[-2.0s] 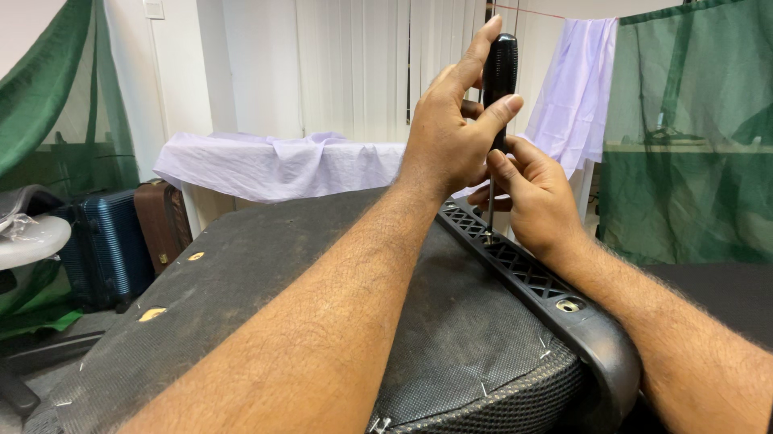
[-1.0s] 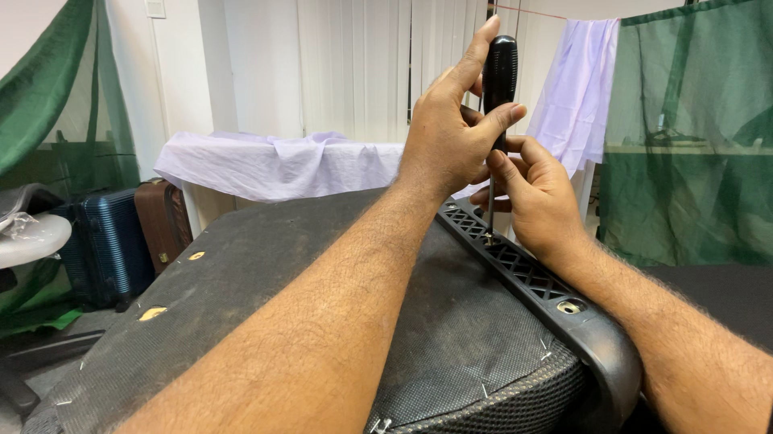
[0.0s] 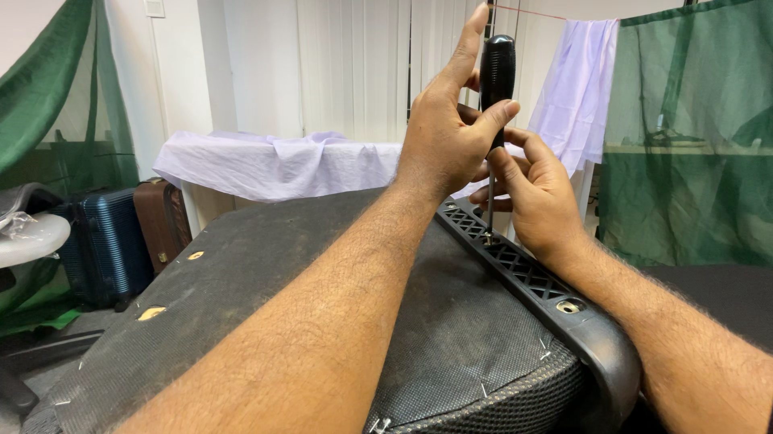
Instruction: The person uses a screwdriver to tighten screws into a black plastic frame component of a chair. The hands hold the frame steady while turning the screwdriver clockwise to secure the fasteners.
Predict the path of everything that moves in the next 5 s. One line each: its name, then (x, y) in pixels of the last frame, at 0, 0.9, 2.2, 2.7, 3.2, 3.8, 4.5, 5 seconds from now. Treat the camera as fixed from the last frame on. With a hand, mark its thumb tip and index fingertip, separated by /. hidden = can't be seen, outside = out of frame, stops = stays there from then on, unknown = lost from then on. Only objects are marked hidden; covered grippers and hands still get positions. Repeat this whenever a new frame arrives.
left hand: (514, 103)/(480, 13) (513, 100)/(500, 22) (515, 97)/(500, 19) (510, 92)/(491, 15) (499, 99)/(491, 18) (498, 99)/(496, 19) (502, 96)/(499, 17) (504, 99)/(496, 22)
right hand: (500, 153)/(491, 140) (498, 151)/(477, 150) (504, 150)/(481, 149) (500, 152)/(477, 155) (499, 153)/(477, 163) (496, 152)/(477, 160) (500, 151)/(478, 149) (503, 149)/(479, 150)

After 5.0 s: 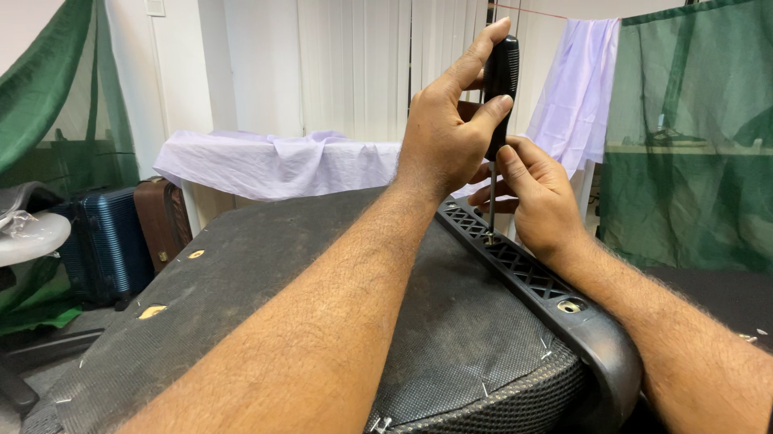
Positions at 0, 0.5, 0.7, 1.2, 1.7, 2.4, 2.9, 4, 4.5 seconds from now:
black-handled screwdriver: (498, 128) (496, 131) (497, 133) (419, 111) (469, 218) (468, 223) (471, 223) (490, 203) (508, 184)
small metal screw: (492, 237) (491, 241) (494, 241) (499, 236) (494, 232) (491, 238) (502, 212) hidden hidden
left hand: (506, 98)/(498, 21) (504, 97)/(495, 12) (508, 116)/(469, 35) (419, 64)/(411, 36) (492, 228)/(476, 226) (483, 240)/(482, 236) (484, 240)/(481, 236) (551, 234)/(486, 206) (560, 214)/(507, 191)
right hand: (505, 148)/(480, 150) (501, 154)/(478, 159) (492, 163)/(479, 159) (517, 169)/(497, 175) (489, 238)/(495, 229) (490, 238)/(495, 234) (494, 195)/(499, 203) (679, 305)/(688, 301) (688, 253)/(701, 241)

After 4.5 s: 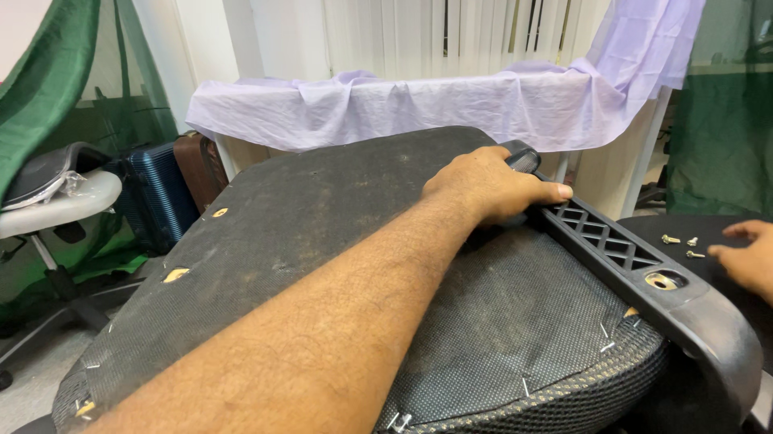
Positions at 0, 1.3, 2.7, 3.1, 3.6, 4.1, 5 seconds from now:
black-handled screwdriver: (512, 166) (71, 349) (440, 120) (439, 132) (435, 141) (437, 139) (437, 147)
small metal screw: (458, 193) (458, 193) (458, 193) (436, 230) (432, 236) (437, 232) (439, 237)
black plastic armrest frame: (628, 258) (627, 330) (570, 342) stops
black fabric chair seat: (366, 260) (347, 320) (298, 395) stops
left hand: (565, 195)/(511, 174) (162, 280)/(167, 319) (458, 100)/(445, 77) (451, 113)/(454, 103) (448, 120)/(449, 106) (449, 125)/(433, 98) (446, 116)/(437, 90)
right hand: (700, 234)/(715, 222) (629, 306)/(604, 343) (432, 149)/(433, 147) (434, 157)/(431, 157) (434, 166)/(431, 164) (436, 161)/(443, 154) (438, 148)/(432, 149)

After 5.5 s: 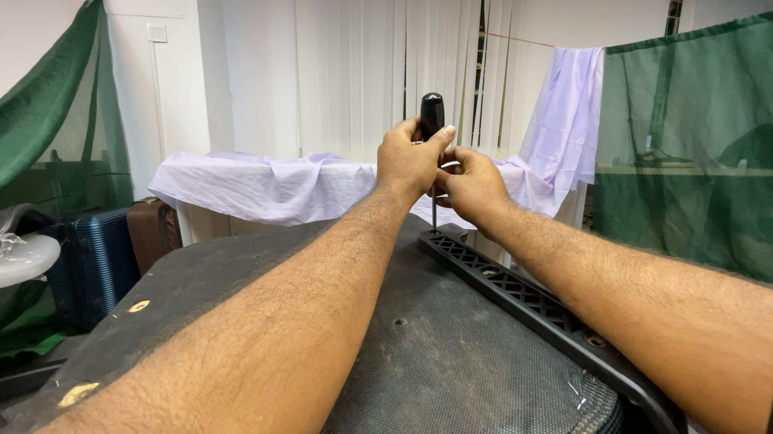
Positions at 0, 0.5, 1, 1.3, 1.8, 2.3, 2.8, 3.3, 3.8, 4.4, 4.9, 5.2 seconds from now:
left hand: (448, 133)/(439, 134) (453, 143)/(436, 123) (443, 132)/(430, 92) (446, 132)/(428, 103) (437, 131)/(426, 101) (441, 129)/(429, 97) (443, 137)/(423, 92) (438, 128)/(428, 76) (440, 129)/(426, 75) (444, 130)/(420, 80) (441, 136)/(440, 90) (435, 137)/(407, 84)

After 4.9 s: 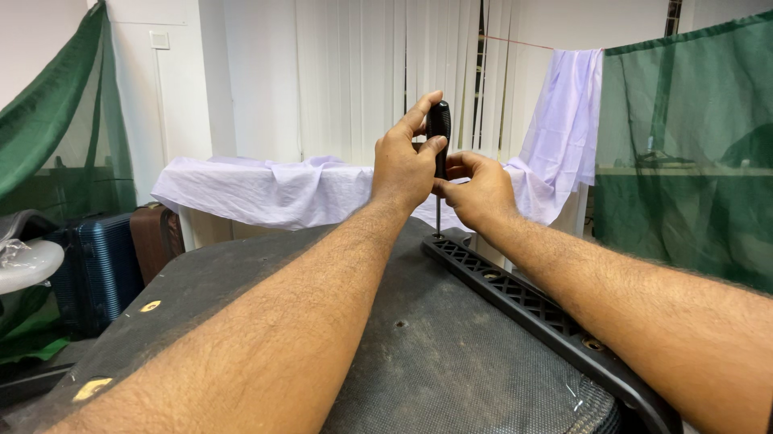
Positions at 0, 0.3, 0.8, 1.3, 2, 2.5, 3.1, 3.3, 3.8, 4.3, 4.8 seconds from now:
left hand: (440, 138)/(438, 92) (433, 138)/(405, 87) (448, 139)/(439, 88) (436, 133)/(440, 92) (442, 139)/(442, 90) (448, 146)/(447, 98) (447, 142)/(451, 100) (455, 148)/(456, 105) (449, 144)/(458, 102) (454, 152)/(465, 98) (447, 156)/(465, 107)
right hand: (432, 183)/(442, 170) (436, 178)/(443, 164) (434, 189)/(443, 172) (433, 177)/(426, 173) (441, 175)/(438, 173) (442, 186)/(446, 177) (442, 188)/(457, 169) (441, 189)/(451, 178) (439, 185)/(449, 172) (449, 192)/(446, 181) (443, 190)/(452, 176)

